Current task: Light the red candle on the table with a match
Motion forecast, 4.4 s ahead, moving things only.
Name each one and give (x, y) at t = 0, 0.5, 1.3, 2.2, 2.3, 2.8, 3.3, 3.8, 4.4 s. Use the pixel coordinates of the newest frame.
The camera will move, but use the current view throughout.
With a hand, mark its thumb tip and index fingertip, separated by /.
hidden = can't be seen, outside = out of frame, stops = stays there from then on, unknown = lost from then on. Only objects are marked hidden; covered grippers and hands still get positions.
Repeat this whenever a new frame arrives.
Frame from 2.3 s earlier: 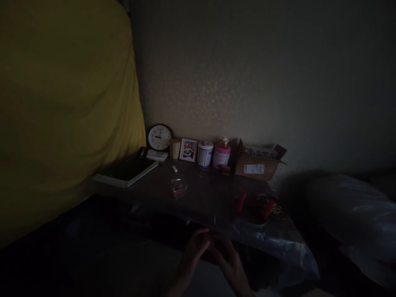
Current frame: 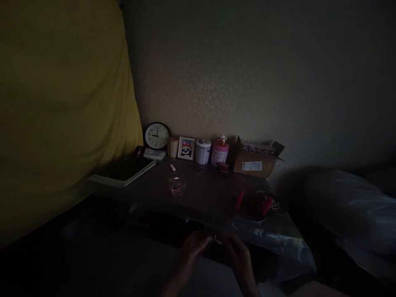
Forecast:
small matchbox: (211, 238) (212, 239) (212, 239) (222, 250) (223, 252) (220, 251) (179, 237) stops
wooden matchstick: (218, 242) (219, 241) (217, 241) (229, 258) (229, 259) (243, 242) (265, 229) (266, 226) (261, 219)
left hand: (208, 238)/(210, 233) (209, 239)/(211, 235) (209, 238)/(212, 234) (217, 243)/(218, 236) (219, 245)/(220, 239) (216, 245)/(217, 240) (176, 234)/(177, 230) (171, 242)/(175, 234) (171, 243)/(176, 236)
right hand: (223, 239)/(220, 237) (223, 239)/(219, 236) (221, 239)/(216, 237) (236, 250)/(230, 244) (238, 252)/(231, 246) (247, 244)/(241, 234) (277, 237)/(271, 232) (275, 232)/(269, 228) (268, 224)/(263, 220)

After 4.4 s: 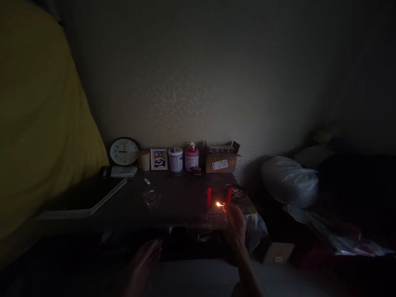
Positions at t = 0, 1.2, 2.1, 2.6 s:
wooden matchstick: (222, 205) (213, 188) stops
right hand: (226, 208)/(224, 206) (217, 190)/(216, 191) (214, 190)/(214, 190) (213, 189)/(213, 191)

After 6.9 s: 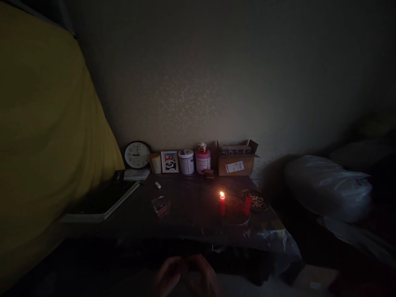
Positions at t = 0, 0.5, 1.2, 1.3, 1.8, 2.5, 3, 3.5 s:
left hand: (180, 270)/(183, 262) (175, 266)/(181, 261) (174, 264)/(181, 262) (174, 264)/(181, 262) stops

